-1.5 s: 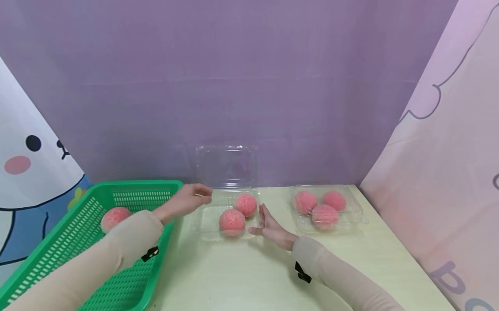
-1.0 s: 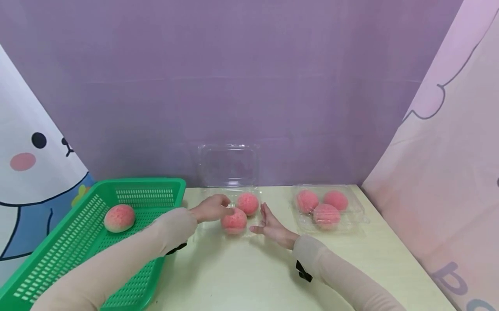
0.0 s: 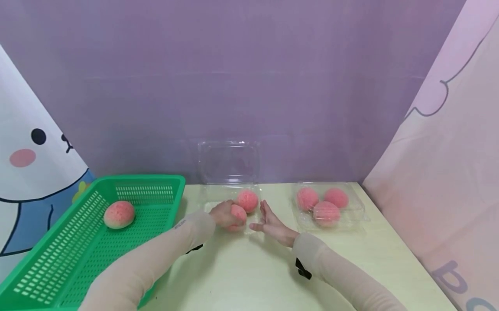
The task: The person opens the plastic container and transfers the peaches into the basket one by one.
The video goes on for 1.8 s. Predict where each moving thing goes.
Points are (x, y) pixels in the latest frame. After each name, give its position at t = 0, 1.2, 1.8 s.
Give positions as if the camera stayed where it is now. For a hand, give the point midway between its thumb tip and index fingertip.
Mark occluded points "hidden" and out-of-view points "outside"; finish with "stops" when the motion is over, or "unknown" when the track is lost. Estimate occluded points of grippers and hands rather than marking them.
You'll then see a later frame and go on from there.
left hand: (238, 218) (236, 216) (235, 208)

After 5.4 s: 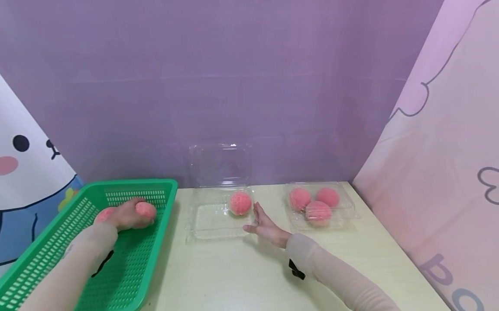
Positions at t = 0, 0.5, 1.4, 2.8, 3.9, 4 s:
left hand: (147, 210) (147, 212) (145, 211) (138, 211) (191, 188) (197, 187)

